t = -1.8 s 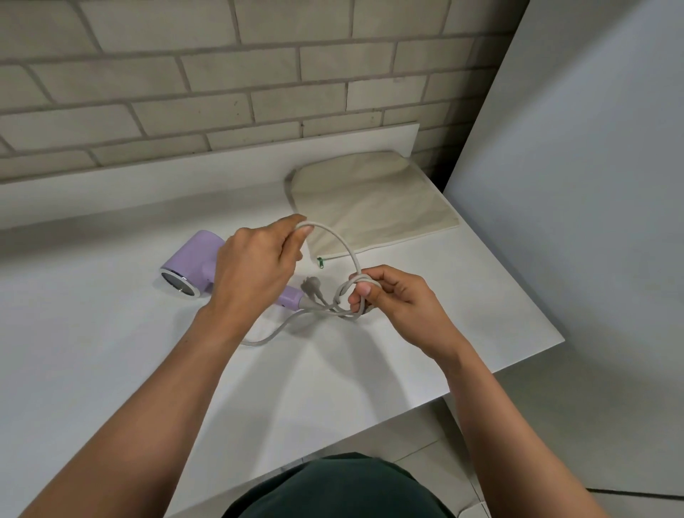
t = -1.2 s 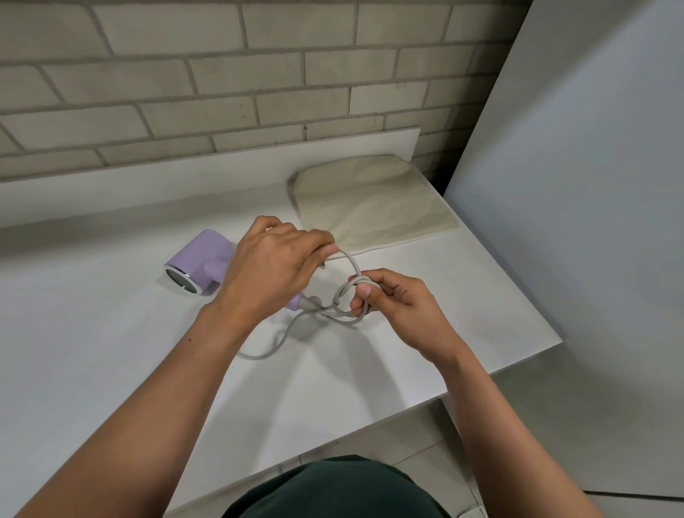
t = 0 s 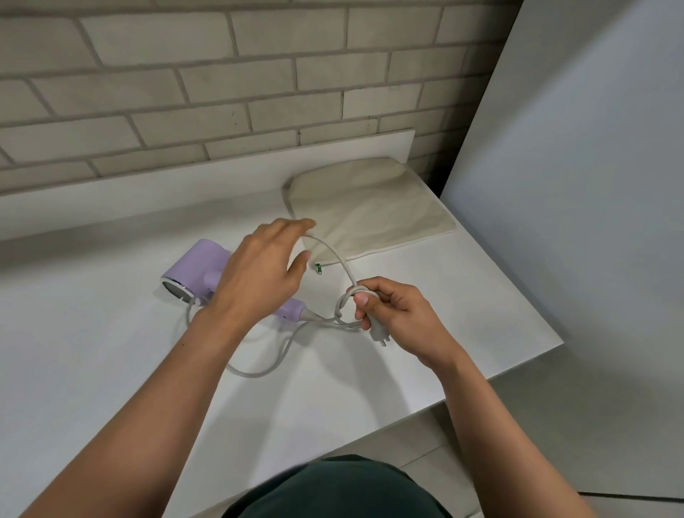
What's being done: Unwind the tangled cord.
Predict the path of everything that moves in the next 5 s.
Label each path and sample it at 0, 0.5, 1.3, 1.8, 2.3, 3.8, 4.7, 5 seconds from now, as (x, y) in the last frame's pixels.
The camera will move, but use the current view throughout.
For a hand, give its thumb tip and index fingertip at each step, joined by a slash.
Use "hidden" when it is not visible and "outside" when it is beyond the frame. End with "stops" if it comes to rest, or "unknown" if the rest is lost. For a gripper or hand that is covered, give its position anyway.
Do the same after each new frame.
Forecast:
grey power cord with plug: (342, 305) (345, 299) (338, 298) (340, 287) (342, 287) (347, 285) (359, 304) (357, 309)
left hand: (306, 250)/(311, 229) (310, 245)/(312, 245) (286, 329)/(293, 324) (362, 359)/(368, 348) (326, 291)/(330, 286) (350, 297)/(332, 289) (332, 306)/(354, 299) (345, 327)/(363, 326)
right hand: (358, 294)/(351, 299) (364, 290)/(354, 284) (375, 273)/(374, 275) (371, 259)/(366, 255) (371, 260)/(366, 252) (376, 266)/(367, 264) (365, 285)/(363, 281) (369, 276)/(365, 279)

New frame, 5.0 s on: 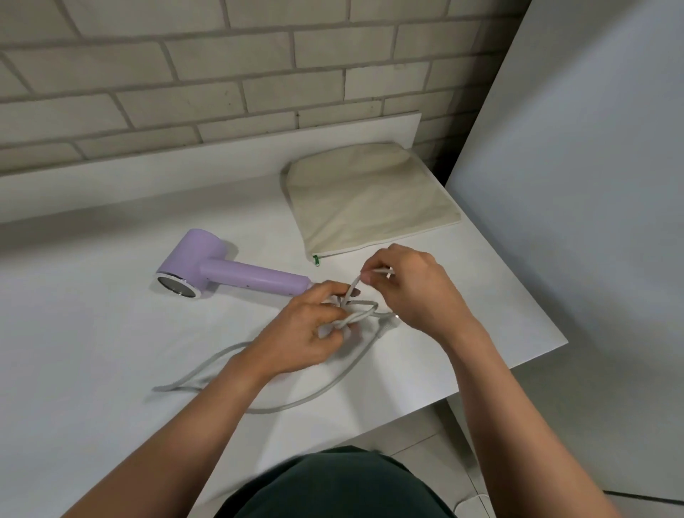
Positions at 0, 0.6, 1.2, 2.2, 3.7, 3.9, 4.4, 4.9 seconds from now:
grey power cord with plug: (354, 308) (367, 300) (366, 307) (352, 322) (353, 318) (350, 319) stops
purple hair dryer: (206, 267) (206, 267) (203, 264) (202, 264) (195, 262) (189, 262) stops
left hand: (341, 326)/(360, 324) (355, 308)/(351, 289) (354, 311)/(352, 294) (327, 294)/(334, 289) (333, 277)/(336, 277) (333, 277)/(336, 275) (329, 279)/(326, 268) (335, 277)/(336, 283)
right hand: (367, 273)/(363, 276) (402, 228)/(399, 232) (428, 251)/(426, 254) (375, 266)/(373, 265) (421, 219)/(415, 217) (406, 254)/(397, 202) (351, 239)/(345, 236) (393, 249)/(368, 200)

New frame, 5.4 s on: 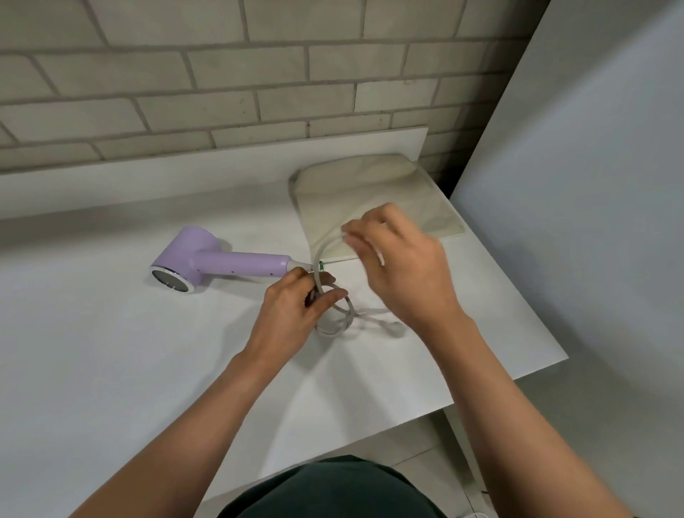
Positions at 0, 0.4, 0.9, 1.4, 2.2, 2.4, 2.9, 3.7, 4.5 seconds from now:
grey power cord with plug: (348, 312) (350, 310) (346, 313) (343, 313) (340, 322) (343, 316) (340, 301) (330, 295) (326, 299)
left hand: (341, 292)/(332, 287) (331, 280)/(332, 284) (333, 290)/(328, 292) (338, 293)/(328, 276) (316, 278)/(326, 281) (318, 275)/(327, 277) (332, 258)/(341, 279) (342, 281)/(345, 281) (323, 283)/(338, 272)
right hand: (355, 232)/(353, 226) (405, 238)/(398, 177) (365, 226)/(359, 215) (388, 231)/(385, 231) (406, 327)/(397, 331) (371, 307)/(363, 310) (372, 306)/(360, 303) (347, 288)/(344, 277) (337, 297)/(330, 299)

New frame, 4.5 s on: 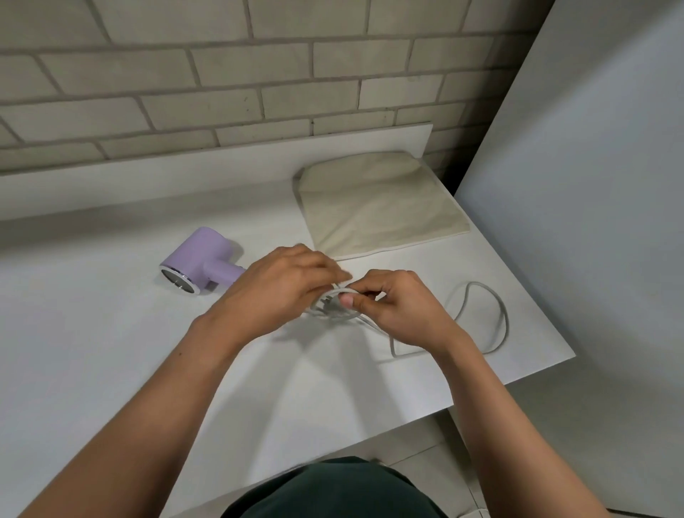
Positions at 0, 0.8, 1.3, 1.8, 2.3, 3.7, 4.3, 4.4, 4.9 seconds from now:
grey power cord with plug: (333, 299) (336, 302) (335, 304) (334, 308) (345, 313) (356, 307) (354, 311) (355, 306) (359, 309)
purple hair dryer: (210, 266) (214, 266) (204, 262) (214, 265) (207, 260) (224, 269) stops
left hand: (331, 282)/(345, 272) (340, 267)/(338, 262) (293, 243)/(298, 208) (333, 266)/(329, 261) (293, 261)/(290, 218) (352, 257)/(350, 265) (356, 270)/(356, 273) (358, 257)/(356, 265) (343, 256)/(354, 223)
right hand: (345, 297)/(338, 299) (348, 285)/(353, 305) (351, 290)/(355, 306) (354, 288)/(353, 302) (365, 289)/(354, 294) (373, 281)/(362, 282) (368, 278)/(358, 282) (372, 277)/(362, 278) (375, 284)/(356, 284)

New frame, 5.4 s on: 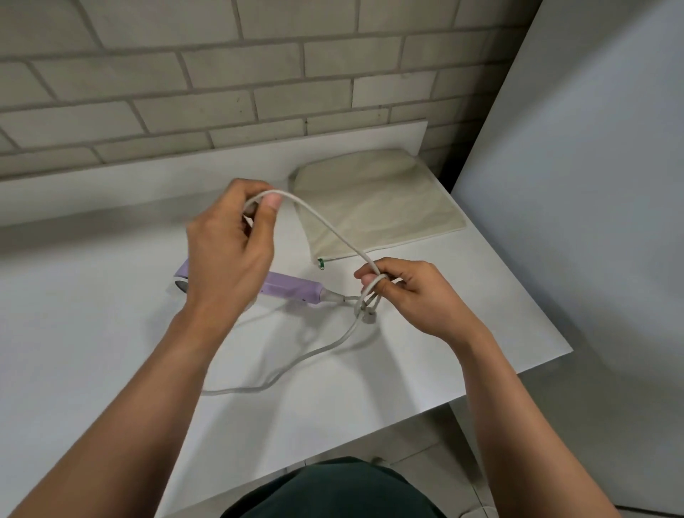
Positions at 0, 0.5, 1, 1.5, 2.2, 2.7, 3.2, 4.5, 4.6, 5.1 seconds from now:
grey power cord with plug: (360, 302) (351, 306) (355, 304) (342, 307) (354, 295) (349, 297) (360, 308) (347, 293) (344, 288) (348, 294)
purple hair dryer: (267, 283) (212, 270) (264, 287) (213, 274) (218, 270) stops
left hand: (271, 193)/(274, 196) (342, 279)/(342, 265) (289, 213)/(298, 219) (212, 232)/(237, 241) (335, 328)/(339, 305) (340, 285)/(332, 278) (353, 309)/(355, 304) (323, 261)/(313, 266) (315, 258)/(309, 263) (330, 264)/(325, 275)
right hand: (374, 277)/(359, 279) (368, 283)/(346, 284) (376, 285)/(357, 285) (374, 272)/(357, 273) (372, 262)/(363, 254) (369, 265)/(364, 251) (352, 278)/(340, 276) (375, 279)/(366, 266) (385, 281)/(380, 273) (349, 267)/(346, 263)

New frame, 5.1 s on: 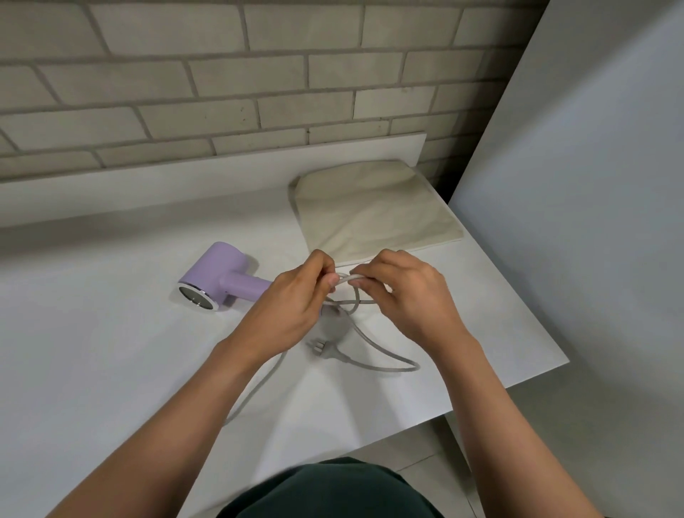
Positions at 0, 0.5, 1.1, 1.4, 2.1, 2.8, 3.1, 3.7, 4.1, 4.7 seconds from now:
grey power cord with plug: (352, 302) (349, 297) (352, 306) (351, 320) (351, 312) (357, 314) (350, 321) stops
left hand: (335, 272)/(329, 283) (325, 263)/(321, 273) (321, 266)/(319, 282) (331, 275)/(328, 284) (327, 262)/(328, 273) (328, 287)/(326, 304) (331, 287)/(330, 302) (323, 291)/(319, 304) (331, 294)/(337, 304) (331, 299)/(336, 291)
right hand: (354, 276)/(350, 272) (403, 251)/(405, 233) (408, 226)/(405, 224) (437, 251)/(442, 227) (372, 257)/(370, 248) (425, 270)/(424, 251) (356, 283)/(344, 257) (424, 222)/(423, 216) (440, 279)/(431, 257) (359, 261)/(352, 260)

